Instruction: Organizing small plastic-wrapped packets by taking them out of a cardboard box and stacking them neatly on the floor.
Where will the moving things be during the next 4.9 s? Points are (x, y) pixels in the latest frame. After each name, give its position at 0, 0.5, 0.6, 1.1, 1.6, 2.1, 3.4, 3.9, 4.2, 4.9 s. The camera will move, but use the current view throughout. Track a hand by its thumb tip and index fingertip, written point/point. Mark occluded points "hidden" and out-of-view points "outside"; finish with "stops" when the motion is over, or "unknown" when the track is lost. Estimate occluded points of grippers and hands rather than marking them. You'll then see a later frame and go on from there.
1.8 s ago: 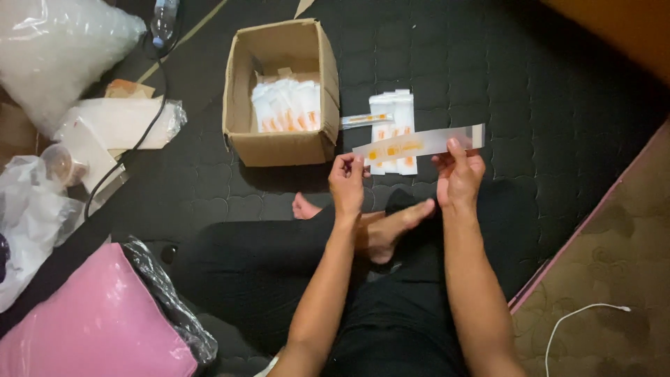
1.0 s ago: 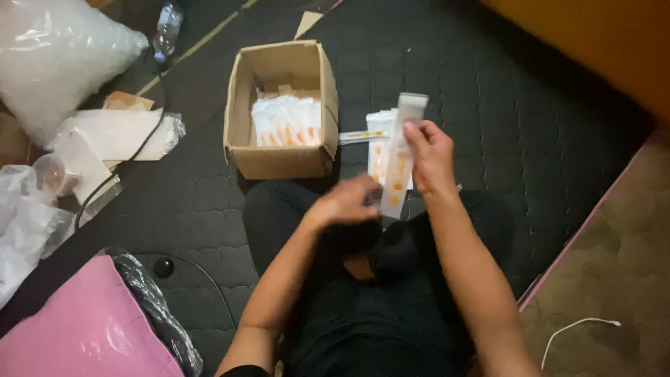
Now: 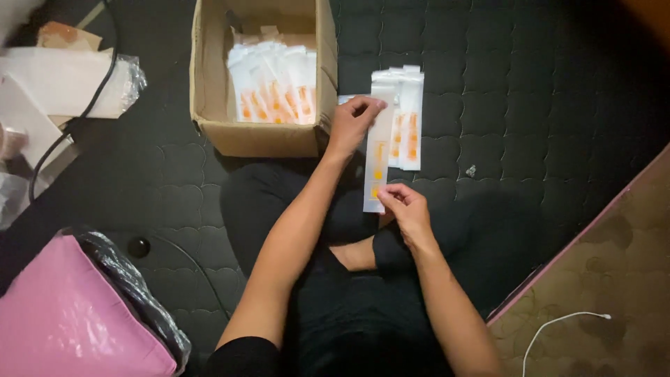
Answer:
translucent packet with orange print: (379, 149) (375, 148) (374, 148) (372, 151) (382, 166) (394, 143) (372, 153) (371, 154) (394, 156) (416, 151)
left hand: (382, 103)/(382, 105) (380, 102)/(380, 103) (380, 102)/(379, 103) (378, 106)/(377, 106) (385, 140)/(383, 142) (394, 122)/(393, 119) (373, 96)/(372, 96) (371, 98)/(369, 97) (365, 113)/(362, 106) (363, 152)/(365, 151)
right hand: (379, 194)/(381, 189) (373, 202)/(372, 197) (372, 202)/(373, 197) (372, 205)/(372, 200) (381, 196)/(387, 194) (395, 143)/(395, 138) (364, 198)/(362, 194) (364, 197)/(364, 195) (417, 185)/(422, 182) (394, 153)/(397, 156)

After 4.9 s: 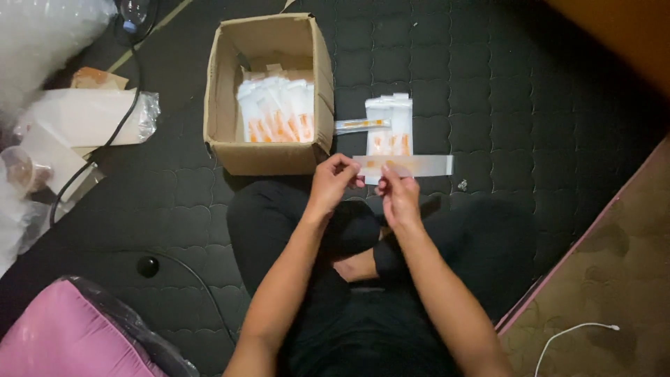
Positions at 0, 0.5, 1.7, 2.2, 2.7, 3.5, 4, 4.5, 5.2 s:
translucent packet with orange print: (404, 165) (400, 166) (390, 176) (379, 169) (378, 171) (376, 172) (375, 172) (395, 180) (374, 170)
left hand: (356, 168)/(358, 167) (348, 166)/(348, 167) (377, 163)/(377, 154) (376, 130)/(374, 133) (375, 135)/(373, 141) (375, 133)/(373, 140) (372, 132)/(371, 138) (381, 161)/(382, 153) (375, 127)/(373, 128)
right hand: (384, 168)/(388, 171) (430, 166)/(433, 171) (384, 166)/(389, 164) (378, 191)/(380, 189) (377, 219)/(378, 215) (377, 221)/(376, 219) (376, 222)/(376, 229) (419, 156)/(392, 156) (379, 187)/(373, 186)

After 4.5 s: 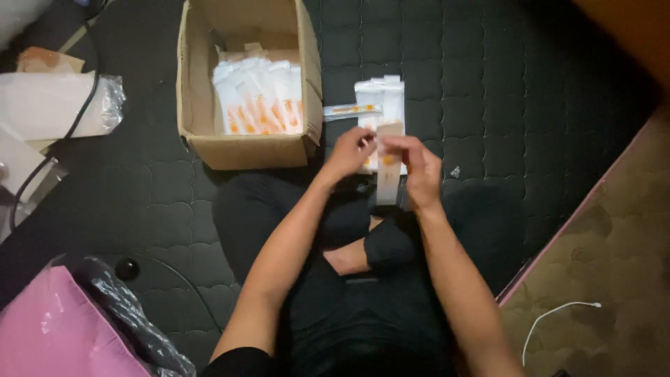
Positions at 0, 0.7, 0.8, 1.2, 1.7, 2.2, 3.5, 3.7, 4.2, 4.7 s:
translucent packet with orange print: (389, 165) (367, 155) (367, 159) (366, 163) (366, 162) (396, 159) (385, 152) (384, 152) (385, 153) (406, 166)
left hand: (373, 144)/(374, 135) (366, 108)/(365, 109) (366, 106)/(365, 108) (365, 108)/(364, 109) (366, 110)/(364, 112) (347, 128)/(344, 123) (329, 158)/(332, 158) (330, 159)/(331, 158) (330, 161)/(332, 159) (354, 191)/(351, 186)
right hand: (416, 141)/(386, 142) (372, 173)/(365, 172) (373, 185)/(365, 184) (370, 203)/(363, 202) (370, 203)/(362, 203) (424, 186)/(447, 172) (422, 152)/(424, 154) (420, 150)/(424, 152) (421, 152)/(424, 154) (437, 150)/(441, 145)

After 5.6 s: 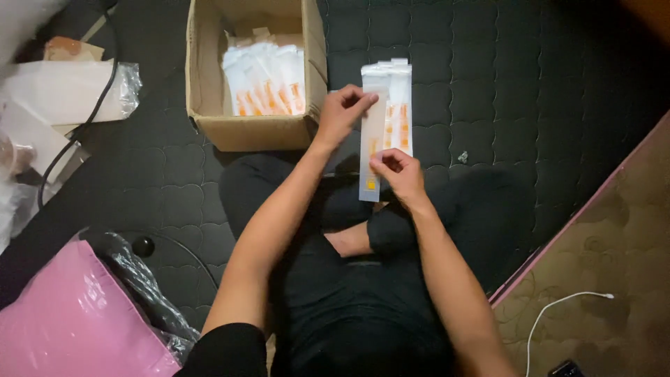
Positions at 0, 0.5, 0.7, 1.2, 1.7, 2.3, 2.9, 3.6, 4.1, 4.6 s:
translucent packet with orange print: (373, 141) (373, 145) (371, 144) (373, 142) (371, 143) (385, 161) (368, 135) (371, 144) (372, 144) (376, 140)
left hand: (376, 97)/(371, 104) (378, 99)/(373, 102) (376, 98)/(371, 101) (376, 97)/(371, 99) (374, 96)/(370, 99) (382, 162)/(378, 164) (376, 97)/(374, 105) (372, 96)/(372, 103) (373, 96)/(372, 103) (363, 95)/(363, 100)
right hand: (369, 163)/(373, 159) (367, 202)/(368, 197) (368, 201)/(368, 196) (371, 199)/(371, 194) (373, 200)/(372, 189) (379, 163)/(385, 163) (384, 122)/(366, 126) (385, 179)/(369, 184) (386, 181)/(369, 186) (387, 183)/(391, 176)

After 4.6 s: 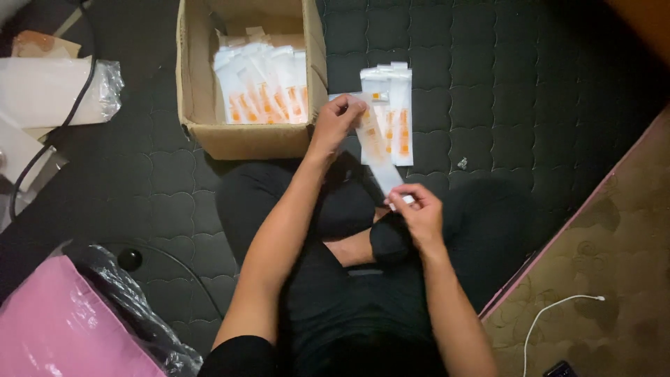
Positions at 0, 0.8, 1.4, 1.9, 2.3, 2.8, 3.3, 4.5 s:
translucent packet with orange print: (377, 153) (396, 161) (406, 156) (403, 155) (403, 155) (399, 153) (401, 175) (373, 143)
left hand: (364, 106)/(364, 111) (360, 154)/(362, 157) (346, 148)/(348, 152) (342, 148)/(344, 152) (341, 147)/(343, 152) (335, 148)/(340, 150) (349, 159)/(344, 148) (367, 95)/(372, 98)
right hand: (388, 197)/(392, 189) (374, 145)/(376, 147) (444, 141)/(437, 140) (438, 141)/(432, 141) (437, 140)/(431, 140) (434, 142)/(434, 145) (417, 180)/(423, 189) (373, 192)/(375, 176)

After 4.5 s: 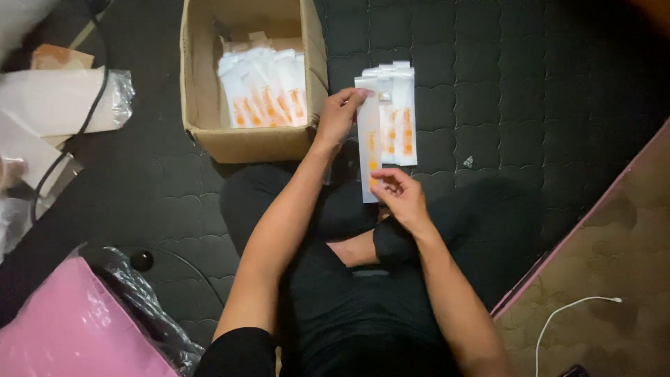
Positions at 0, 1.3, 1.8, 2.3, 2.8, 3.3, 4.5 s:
translucent packet with orange print: (370, 140) (388, 127) (385, 103) (372, 104) (365, 101) (338, 110) hidden
narrow clear packet with orange print: hidden (356, 96) (351, 70) (356, 72) (353, 90) (341, 88) (341, 88)
left hand: (363, 93)/(368, 96) (351, 108)/(353, 85) (343, 88)/(340, 77) (345, 89)/(344, 76) (346, 93)/(344, 87) (309, 56)/(317, 59) (233, 13)/(233, 17)
right hand: (371, 190)/(373, 174) (388, 136)/(391, 111) (385, 106)/(389, 81) (364, 117)/(368, 97) (360, 112)/(362, 111) (329, 6)/outside (237, 33)/(236, 40)

